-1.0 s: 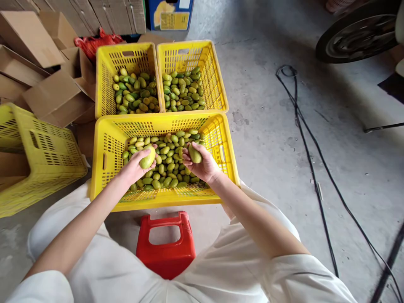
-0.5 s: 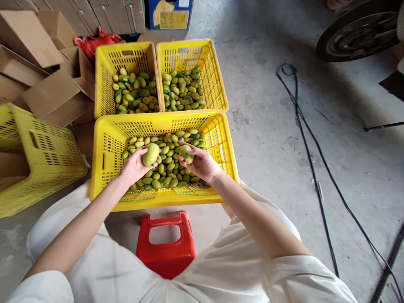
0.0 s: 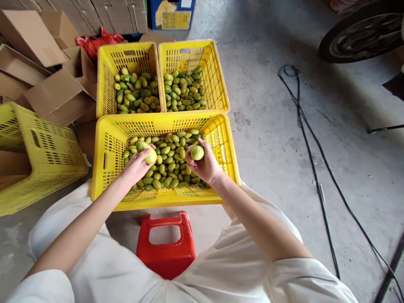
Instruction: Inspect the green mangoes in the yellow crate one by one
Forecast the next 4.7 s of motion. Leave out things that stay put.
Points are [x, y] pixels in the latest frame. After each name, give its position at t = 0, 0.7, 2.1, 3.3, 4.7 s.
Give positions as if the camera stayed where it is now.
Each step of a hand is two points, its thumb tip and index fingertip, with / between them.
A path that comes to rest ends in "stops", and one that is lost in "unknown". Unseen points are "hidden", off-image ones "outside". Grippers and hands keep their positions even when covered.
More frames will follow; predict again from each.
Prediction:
small green mango: [197, 152] [187, 155] [186, 160] [184, 159] [183, 159]
left hand: [152, 148]/[149, 147] [145, 142]/[150, 143] [150, 148]/[149, 149] [163, 161]/[155, 156] [153, 148]/[154, 150]
right hand: [190, 136]/[190, 150] [187, 149]/[183, 144] [179, 148]/[180, 151] [174, 154]/[179, 153] [178, 147]/[178, 152]

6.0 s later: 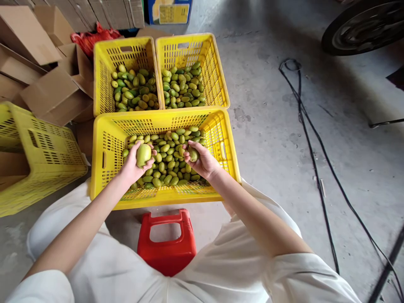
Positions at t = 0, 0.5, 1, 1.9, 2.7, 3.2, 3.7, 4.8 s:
large yellow-green mango: [143, 154] [143, 150] [139, 151] [131, 148] [133, 139] [128, 136] [125, 147] [124, 142]
small green mango: [193, 153] [189, 142] [188, 147] [198, 147] [197, 145] [191, 141] [197, 145] [206, 147]
left hand: [144, 135]/[149, 146] [147, 140]/[145, 140] [142, 138]/[141, 141] [134, 130]/[132, 140] [135, 132]/[135, 134] [124, 122]/[123, 132] [132, 128]/[130, 136] [124, 124]/[129, 136]
right hand: [184, 139]/[190, 144] [189, 135]/[191, 135] [184, 143]/[187, 139] [189, 133]/[192, 140] [190, 133]/[195, 138] [189, 133]/[188, 134] [189, 136]/[194, 138] [200, 129]/[203, 141]

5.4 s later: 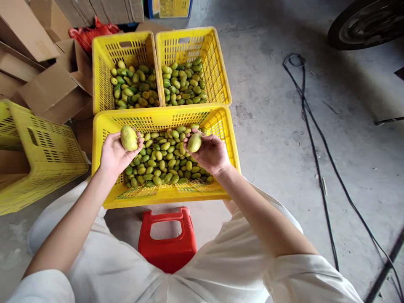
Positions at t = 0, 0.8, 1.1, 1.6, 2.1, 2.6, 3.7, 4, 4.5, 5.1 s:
large yellow-green mango: [129, 138] [139, 139] [136, 138] [130, 145] [139, 143] [142, 146] [144, 143] [144, 143] [131, 147] [122, 141]
small green mango: [194, 142] [197, 138] [201, 140] [205, 149] [202, 140] [188, 152] [185, 144] [196, 148] [194, 145] [197, 150]
left hand: [123, 125]/[127, 129] [141, 134]/[141, 132] [137, 127]/[133, 132] [129, 126]/[130, 136] [141, 137]/[140, 135] [143, 135]/[147, 138] [145, 138]/[143, 137] [145, 134]/[140, 138] [135, 136]/[134, 134] [131, 135]/[120, 132]
right hand: [198, 132]/[194, 131] [197, 130]/[195, 123] [197, 124]/[199, 135] [197, 129]/[201, 133] [193, 132]/[197, 130] [181, 146]/[184, 144] [182, 140]/[188, 138] [184, 132]/[190, 144] [188, 133]/[188, 138] [191, 142]/[196, 144]

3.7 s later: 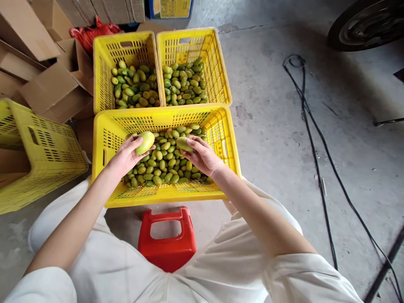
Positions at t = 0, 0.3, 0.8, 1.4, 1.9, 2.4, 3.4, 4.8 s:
large yellow-green mango: [145, 142] [144, 142] [132, 147] [122, 141] [116, 141] [122, 145] hidden hidden
small green mango: [185, 144] [196, 148] [194, 144] [197, 150] [195, 123] hidden hidden hidden
left hand: [146, 138]/[143, 137] [146, 134]/[141, 138] [135, 135]/[135, 134] [132, 134]/[121, 132] [121, 129]/[113, 130] [126, 133]/[120, 132] [138, 155]/[138, 156] [136, 172]/[135, 169]
right hand: [182, 139]/[189, 138] [185, 132]/[190, 143] [188, 132]/[188, 137] [191, 142]/[196, 144] [192, 116]/[191, 117] unknown

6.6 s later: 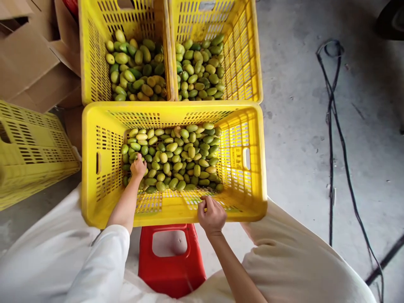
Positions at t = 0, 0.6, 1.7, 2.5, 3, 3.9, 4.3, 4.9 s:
bright green mango: hidden [152, 154] [164, 194] [162, 188] [155, 199] [151, 204] [166, 186] [155, 177]
olive-green mango: hidden hidden [229, 192] [215, 187] [238, 199] [219, 195] [204, 187] [205, 175]
left hand: [144, 161]/[141, 158] [148, 158]/[147, 152] [168, 193]/[164, 177] [175, 191]/[169, 177] [173, 203]/[162, 186] [172, 208]/[161, 193] [169, 189]/[170, 171] [151, 176]/[158, 162]
right hand: [205, 200]/[198, 201] [189, 188]/[190, 186] [213, 209]/[214, 172] [212, 192]/[208, 168] [242, 209]/[225, 177] [213, 204]/[206, 173] [211, 194]/[200, 169] [210, 173]/[203, 155]

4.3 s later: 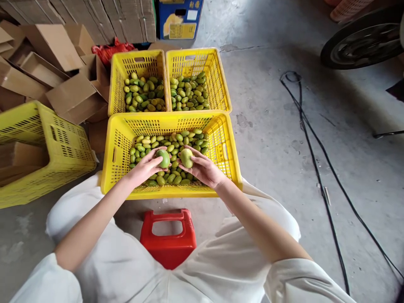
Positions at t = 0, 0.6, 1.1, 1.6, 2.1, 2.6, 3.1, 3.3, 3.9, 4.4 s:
bright green mango: [162, 158] [156, 153] [150, 157] [156, 155] [160, 160] [148, 159] [149, 148] [149, 154] [152, 160] [154, 154]
left hand: [164, 157]/[165, 150] [153, 151]/[158, 144] [156, 149]/[154, 149] [160, 153]/[158, 147] [159, 154]/[164, 148] [158, 150]/[150, 150] [155, 141]/[150, 140] [161, 153]/[155, 147] [165, 160]/[158, 152] [155, 142]/[156, 145]
right hand: [189, 158]/[184, 148] [190, 150]/[187, 141] [183, 158]/[189, 150] [187, 152]/[185, 143] [186, 152]/[187, 147] [187, 149]/[186, 149] [191, 147]/[188, 148] [187, 149]/[189, 147] [189, 149]/[184, 145] [183, 153]/[185, 148]

